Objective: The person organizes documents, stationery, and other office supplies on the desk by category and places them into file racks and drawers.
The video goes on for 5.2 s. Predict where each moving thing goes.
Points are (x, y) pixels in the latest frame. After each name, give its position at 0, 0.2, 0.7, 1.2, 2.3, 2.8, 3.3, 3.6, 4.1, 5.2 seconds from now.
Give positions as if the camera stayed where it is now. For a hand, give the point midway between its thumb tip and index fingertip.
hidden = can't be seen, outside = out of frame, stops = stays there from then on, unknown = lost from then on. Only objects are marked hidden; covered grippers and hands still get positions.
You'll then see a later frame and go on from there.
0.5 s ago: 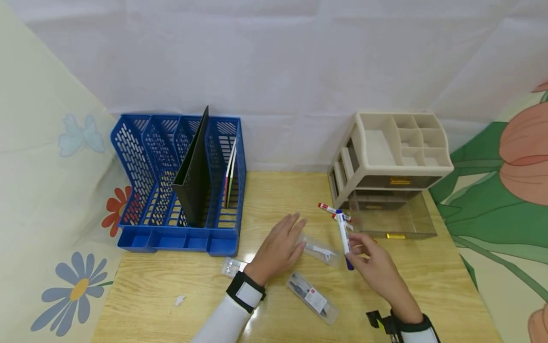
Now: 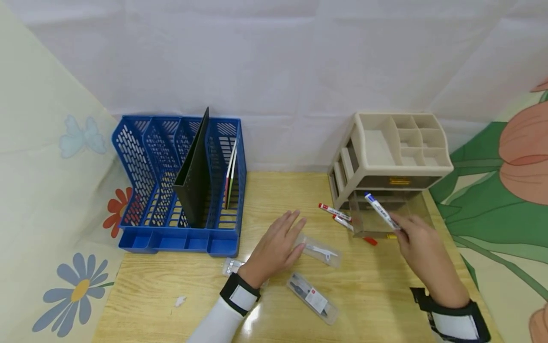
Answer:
blue-capped white marker: (385, 215) (385, 213) (371, 208) (364, 209) (355, 213) stops
red-capped white marker: (353, 229) (353, 229) (353, 229) (353, 229) (353, 229) (353, 229) (353, 229) (353, 229) (352, 229) (347, 242)
left hand: (316, 233) (314, 231) (320, 228) (317, 228) (313, 229) (312, 237) (309, 237) (308, 236) (315, 237) (330, 236)
right hand: (404, 223) (404, 219) (387, 214) (375, 212) (384, 220) (368, 254) (373, 253) (375, 247) (373, 240) (357, 249)

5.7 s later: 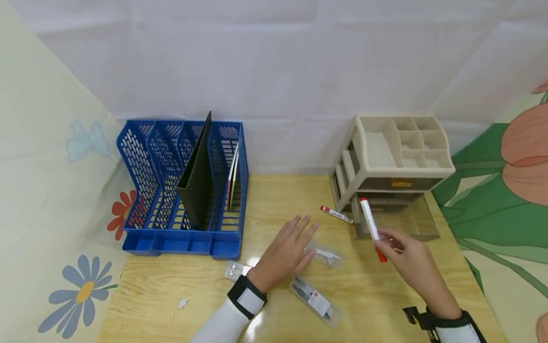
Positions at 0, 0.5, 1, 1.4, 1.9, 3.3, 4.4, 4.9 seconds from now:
red-capped white marker: (372, 230) (384, 216) (384, 208) (377, 210) (374, 212) stops
red-capped white marker: (339, 215) (339, 215) (339, 215) (339, 215) (339, 215) (339, 215) hidden (329, 235)
left hand: (326, 238) (309, 239) (301, 242) (297, 243) (286, 242) (303, 235) (319, 236) (321, 235)
right hand: (387, 237) (402, 224) (400, 216) (390, 222) (390, 219) (335, 241) unknown

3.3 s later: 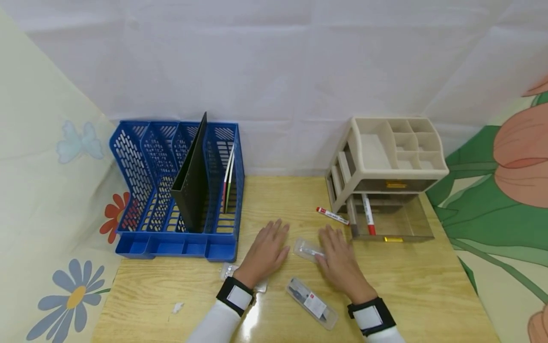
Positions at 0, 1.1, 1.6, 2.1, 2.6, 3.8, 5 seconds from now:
red-capped white marker: (335, 217) hidden (324, 236) (330, 239) (363, 220) (389, 207) (390, 208)
left hand: (299, 236) (315, 238) (317, 237) (315, 232) (304, 234) (292, 248) (300, 240)

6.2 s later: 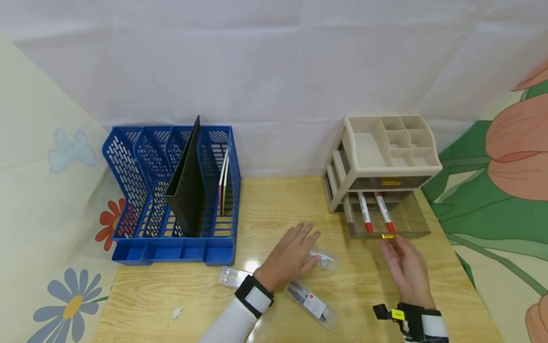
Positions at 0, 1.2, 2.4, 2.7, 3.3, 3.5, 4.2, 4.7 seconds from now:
translucent brown drawer with gold handle: (386, 215) (380, 201) (377, 195) stops
translucent brown drawer with gold handle: hidden hidden (364, 207) (364, 207) (367, 207) (367, 208) (370, 219) (372, 224)
left hand: (331, 245) (298, 247) (286, 252) (284, 251) (282, 255) (281, 256) (280, 253) (280, 258)
right hand: (407, 234) (402, 208) (397, 197) (397, 205) (386, 206) (386, 207) (393, 227) (396, 236)

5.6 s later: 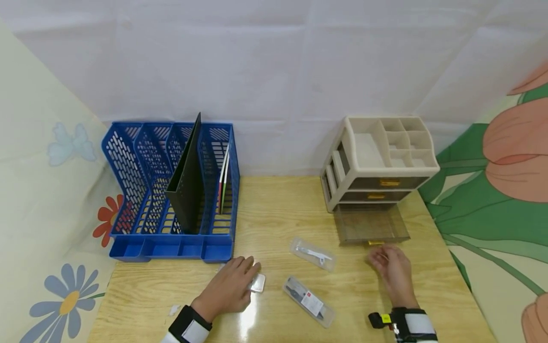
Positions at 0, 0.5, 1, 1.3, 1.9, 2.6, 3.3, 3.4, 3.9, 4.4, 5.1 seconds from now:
clear plastic compass case: (253, 282) (254, 279) (266, 258) (277, 248) (290, 244) (291, 249) (333, 234) (337, 232) (363, 225) (371, 222) (356, 220)
left hand: (266, 278) (263, 277) (276, 257) (286, 247) (299, 245) (307, 249) (283, 242) (281, 243) (273, 251) (274, 263) (276, 268)
right hand: (394, 245) (372, 250) (351, 253) (333, 252) (314, 248) (313, 255) (360, 237) (365, 236) (389, 226) (394, 221) (377, 218)

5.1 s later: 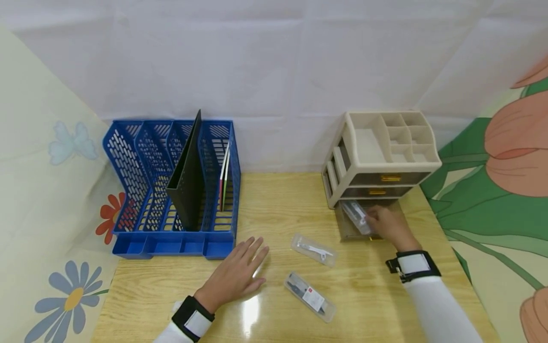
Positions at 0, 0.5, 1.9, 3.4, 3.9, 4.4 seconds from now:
clear compass case with red and white label: (310, 296) (310, 296) (312, 297) (303, 250) (305, 245) (341, 230)
left hand: (277, 265) (277, 264) (312, 284) (299, 242) (302, 236) (289, 232)
right hand: (378, 214) (367, 224) (352, 238) (321, 254) (324, 249) (363, 240)

